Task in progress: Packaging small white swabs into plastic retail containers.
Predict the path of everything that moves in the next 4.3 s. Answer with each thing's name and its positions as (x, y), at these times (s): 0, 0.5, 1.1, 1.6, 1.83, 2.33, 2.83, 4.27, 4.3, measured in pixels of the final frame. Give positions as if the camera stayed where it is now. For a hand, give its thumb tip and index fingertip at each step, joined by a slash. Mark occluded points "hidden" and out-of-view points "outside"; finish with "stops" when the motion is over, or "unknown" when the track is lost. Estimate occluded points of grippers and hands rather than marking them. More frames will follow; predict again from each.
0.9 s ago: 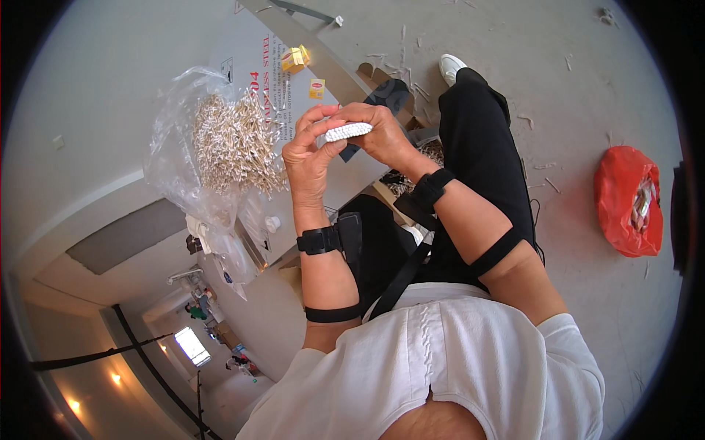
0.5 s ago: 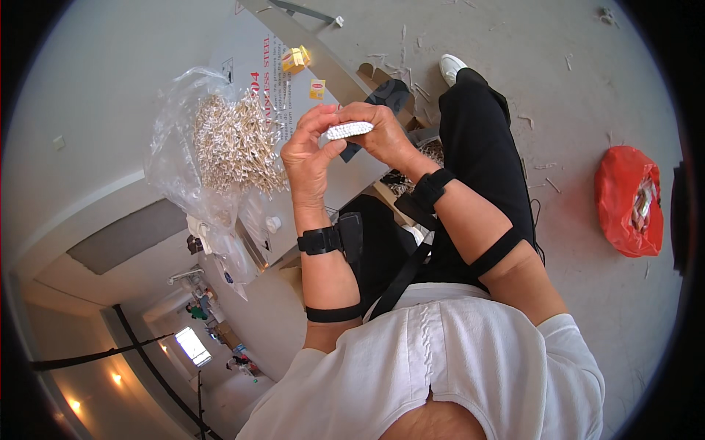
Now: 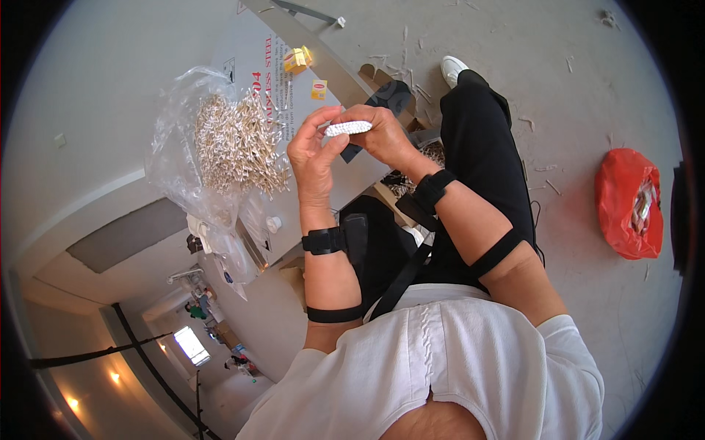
clear packet of cotton swabs with yellow label: (347, 128) (345, 130) (353, 131) (353, 131) (354, 127) (355, 126) (354, 126) (349, 164) (348, 168)
left hand: (349, 135)/(338, 115) (338, 138)/(342, 116) (351, 141)/(347, 124) (350, 142)/(347, 124) (335, 139)/(329, 127) (332, 134)/(328, 135) (329, 128)/(329, 131) (337, 181)/(329, 174) (336, 184)/(328, 178)
right hand: (341, 138)/(334, 124) (345, 138)/(337, 123) (346, 129)/(342, 115) (349, 130)/(342, 116) (351, 129)/(343, 112) (351, 128)/(344, 113) (347, 132)/(339, 117) (348, 153)/(342, 166) (347, 157)/(341, 169)

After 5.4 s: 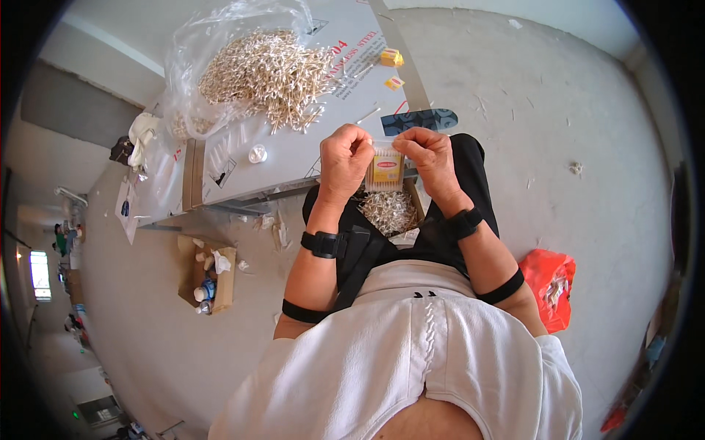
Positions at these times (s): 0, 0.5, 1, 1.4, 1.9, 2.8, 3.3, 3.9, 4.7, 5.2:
clear packet of cotton swabs with yellow label: (384, 166) (391, 163) (389, 155) (396, 150) (398, 151) (398, 161) (403, 178) (404, 152) stops
left hand: (369, 140)/(370, 142) (374, 137)/(373, 141) (365, 136)/(367, 140) (372, 134)/(375, 140) (377, 136)/(380, 141) (382, 137)/(382, 143) (391, 147)/(391, 157) (381, 145)/(385, 153) (384, 147)/(390, 153) (377, 142)/(379, 154)
right hand: (397, 144)/(394, 144) (390, 139)/(391, 137) (418, 142)/(407, 140) (403, 142)/(398, 140) (403, 146)/(400, 143) (411, 131)/(408, 135) (404, 143)/(403, 152) (412, 141)/(411, 131) (402, 156)/(411, 125) (414, 149)/(410, 144)

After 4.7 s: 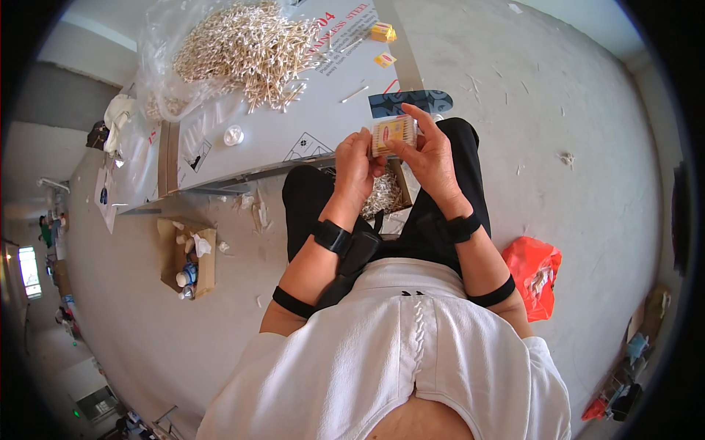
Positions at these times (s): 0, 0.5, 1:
clear packet of cotton swabs with yellow label: (393, 136) (391, 141) (399, 154)
right hand: (390, 143)/(402, 108) (404, 135)/(399, 129) (413, 129)/(412, 125)

